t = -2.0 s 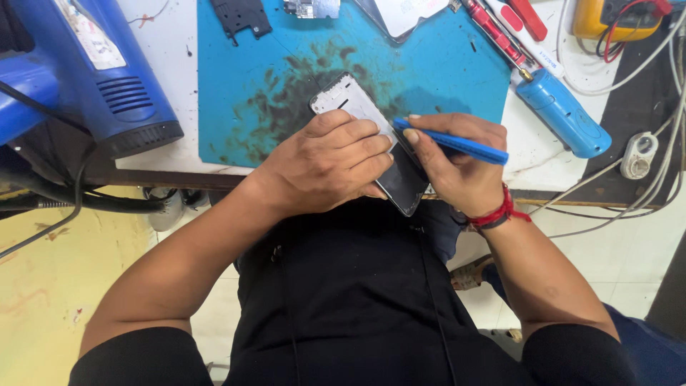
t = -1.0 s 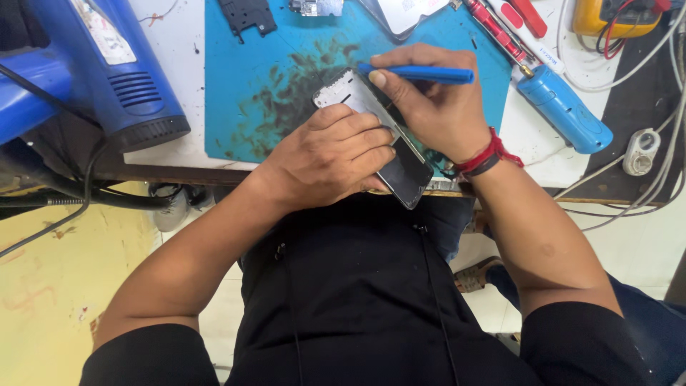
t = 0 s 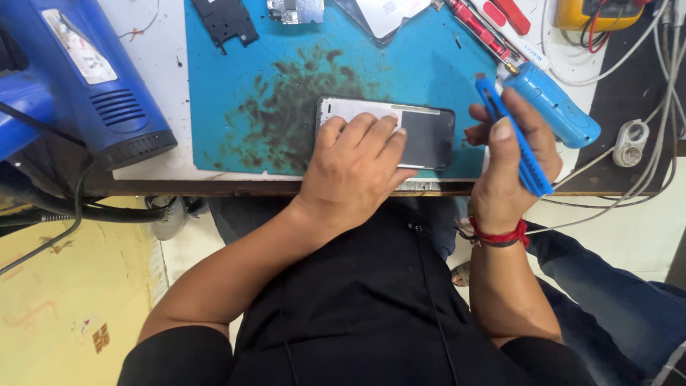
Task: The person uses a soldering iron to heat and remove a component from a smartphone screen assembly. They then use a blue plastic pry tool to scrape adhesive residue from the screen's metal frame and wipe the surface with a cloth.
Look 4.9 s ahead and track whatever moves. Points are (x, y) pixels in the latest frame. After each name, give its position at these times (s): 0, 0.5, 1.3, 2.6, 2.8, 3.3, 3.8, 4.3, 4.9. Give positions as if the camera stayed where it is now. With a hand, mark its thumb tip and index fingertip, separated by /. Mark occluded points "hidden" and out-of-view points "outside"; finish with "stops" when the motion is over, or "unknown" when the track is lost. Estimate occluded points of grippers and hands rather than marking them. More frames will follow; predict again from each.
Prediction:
silver and black phone frame: (386, 133) (374, 108) (371, 104) (370, 107) (367, 108) (368, 106) (364, 107) (363, 102) (364, 109)
blue plastic pry tool: (514, 136) (485, 136) (460, 82) (400, 122) (428, 100) (384, 136) (387, 125) (337, 168) (462, 122)
left hand: (411, 175)/(402, 131) (384, 160)/(345, 103) (358, 165)/(335, 117) (358, 167)/(332, 117) (356, 167)/(330, 120) (355, 168)/(332, 119) (355, 169)/(306, 115) (343, 155)/(291, 108) (354, 172)/(301, 102)
right hand: (505, 123)/(510, 93) (469, 118)/(476, 103) (435, 62)/(444, 57) (390, 103)/(392, 93) (402, 89)/(407, 80) (380, 109)/(380, 97) (365, 116)/(365, 103) (338, 144)/(333, 128) (432, 113)/(437, 99)

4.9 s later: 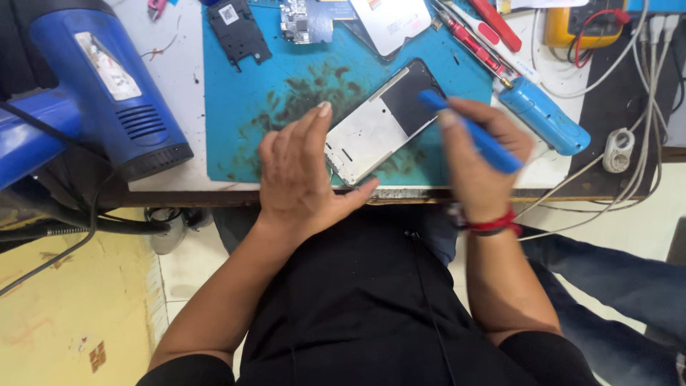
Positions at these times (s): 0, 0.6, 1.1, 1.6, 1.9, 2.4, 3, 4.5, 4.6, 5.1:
silver and black phone frame: (381, 121) (392, 124) (394, 123) (393, 124) (392, 123) (389, 125) (393, 124) (394, 117) stops
blue plastic pry tool: (469, 132) (428, 198) (457, 174) (405, 219) (398, 221) (435, 190) (408, 216) (477, 123) stops
left hand: (369, 180)/(324, 115) (370, 178)/(348, 148) (370, 180)/(347, 154) (368, 184)/(347, 156) (367, 184)/(346, 155) (356, 163)/(339, 116) (363, 153)/(360, 122) (366, 156)/(369, 123) stops
right hand: (442, 124)/(446, 111) (425, 173)/(430, 164) (413, 170)/(419, 161) (398, 195)/(402, 185) (396, 196)/(398, 185) (417, 180)/(424, 168) (392, 195)/(398, 189) (457, 106)/(460, 102) stops

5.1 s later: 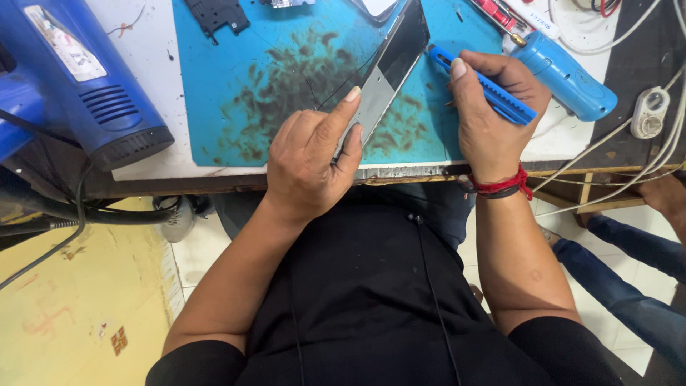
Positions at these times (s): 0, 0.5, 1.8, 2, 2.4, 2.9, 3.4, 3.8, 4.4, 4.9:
silver and black phone frame: (385, 81) (384, 81) (387, 81) (386, 81) (385, 82) (386, 80) (385, 80) (383, 82) (364, 109) (364, 98)
blue plastic pry tool: (482, 86) (479, 85) (479, 85) (478, 85) (478, 87) (477, 88) (473, 93) (478, 95) (420, 96) (447, 196)
left hand: (358, 129)/(354, 90) (357, 129)/(354, 89) (359, 129)/(358, 93) (360, 129)/(359, 93) (358, 130)/(360, 95) (360, 130)/(359, 96) (361, 130)/(360, 95) (357, 129)/(354, 89) (365, 169)/(329, 107) (373, 175)/(374, 158)
right hand: (460, 66)/(463, 62) (457, 65)/(460, 61) (460, 65)/(461, 63) (458, 65)/(458, 64) (458, 65)/(458, 66) (458, 65)/(459, 66) (454, 71)/(456, 70) (459, 74)/(460, 72) (401, 81)/(407, 54) (421, 180)/(424, 164)

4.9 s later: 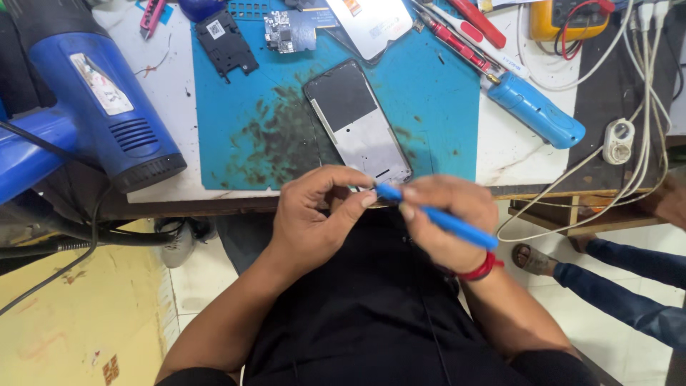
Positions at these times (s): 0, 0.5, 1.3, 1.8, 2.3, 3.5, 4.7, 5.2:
silver and black phone frame: (357, 127) (357, 127) (362, 129) (362, 128) (358, 125) (354, 126) (372, 140) (372, 140)
blue plastic pry tool: (435, 216) (454, 242) (459, 205) (457, 200) (434, 156) (483, 135) (475, 36) (460, 14)
left hand: (368, 197)/(368, 181) (354, 195)/(353, 198) (399, 204)/(400, 171) (400, 204)/(400, 172) (398, 204)/(399, 171) (391, 204)/(393, 171) (246, 21)/(221, 15) (218, 8)/outside
right hand: (411, 201)/(413, 187) (426, 224)/(427, 209) (430, 179)/(439, 174) (427, 176)/(434, 169) (402, 136)/(410, 126) (443, 116)/(449, 107) (488, 53)/(523, 22) (469, 151)/(484, 133)

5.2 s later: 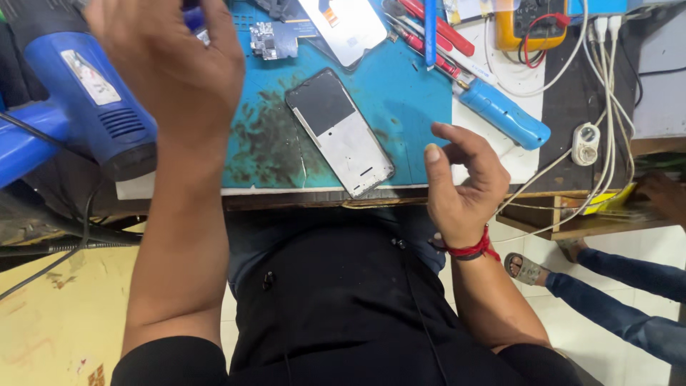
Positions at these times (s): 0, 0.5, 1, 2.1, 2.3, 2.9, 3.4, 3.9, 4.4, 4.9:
silver and black phone frame: (340, 133) (340, 133) (340, 133) (322, 123) (320, 119) (328, 123) (340, 130) (319, 142) stops
small stained cloth: hidden hidden (393, 123) (331, 87) (362, 134) (560, 169) (609, 128) (380, 150) (376, 124) (373, 113)
left hand: (200, 16)/(190, 7) outside (379, 154)/(386, 138) (361, 192)/(350, 148) (357, 190)/(346, 148) (350, 202)/(350, 149) (358, 178)/(373, 121) (364, 171)/(347, 116) stops
right hand: (432, 145)/(443, 127) (388, 168)/(396, 152) (407, 135)/(386, 125) (335, 91)/(344, 94) (359, 129)/(365, 129) (557, 181)/(541, 178) (610, 131)/(603, 125) (386, 157)/(389, 151) (374, 114)/(384, 119) (370, 100)/(379, 106)

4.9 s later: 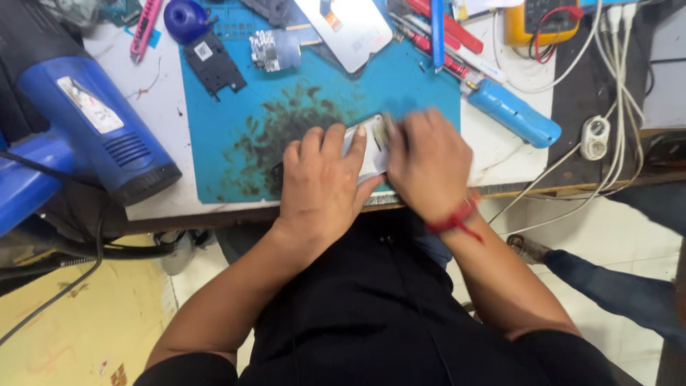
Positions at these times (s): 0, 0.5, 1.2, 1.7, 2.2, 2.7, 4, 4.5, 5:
silver and black phone frame: (334, 160) (336, 159) (337, 159) (334, 159) (337, 164) (337, 167) (350, 167) (294, 142) (337, 159)
small stained cloth: (390, 132) (374, 117) (369, 137) (335, 140) (349, 132) (367, 131) (450, 177) (463, 184) (463, 164)
left hand: (378, 182)/(363, 131) (378, 183)/(358, 137) (374, 182)/(356, 139) (362, 188)/(360, 163) (351, 197)/(357, 167) (354, 192)/(354, 166) (379, 189)/(354, 120) (311, 158)/(275, 113) (314, 187)/(319, 177)
right hand: (387, 119)/(397, 125) (380, 121)/(388, 124) (374, 134)/(373, 130) (353, 137)/(349, 132) (348, 139)/(346, 132) (364, 139)/(366, 133) (468, 180)/(472, 170) (475, 188)/(484, 177) (476, 181)/(485, 171)

